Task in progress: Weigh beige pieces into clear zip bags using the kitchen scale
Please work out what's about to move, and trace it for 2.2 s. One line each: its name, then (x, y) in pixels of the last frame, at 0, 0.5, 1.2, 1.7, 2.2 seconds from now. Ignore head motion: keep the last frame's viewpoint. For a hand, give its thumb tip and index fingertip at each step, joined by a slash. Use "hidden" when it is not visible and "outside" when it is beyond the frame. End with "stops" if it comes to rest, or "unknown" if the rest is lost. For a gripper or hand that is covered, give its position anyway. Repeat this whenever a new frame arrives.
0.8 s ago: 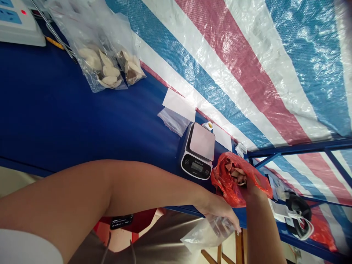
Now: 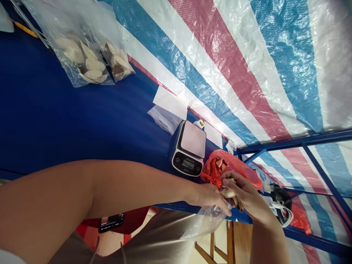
handful of beige pieces: (230, 195) (229, 197) (229, 187) (228, 195) (230, 199)
left hand: (235, 226)/(230, 212) (235, 225)/(232, 210) (233, 225)/(229, 211) (235, 221)/(230, 207) (235, 216)/(232, 209)
right hand: (222, 179)/(221, 181) (223, 179)/(220, 183) (228, 166)/(225, 173) (229, 173)/(225, 179) (233, 178)/(229, 179)

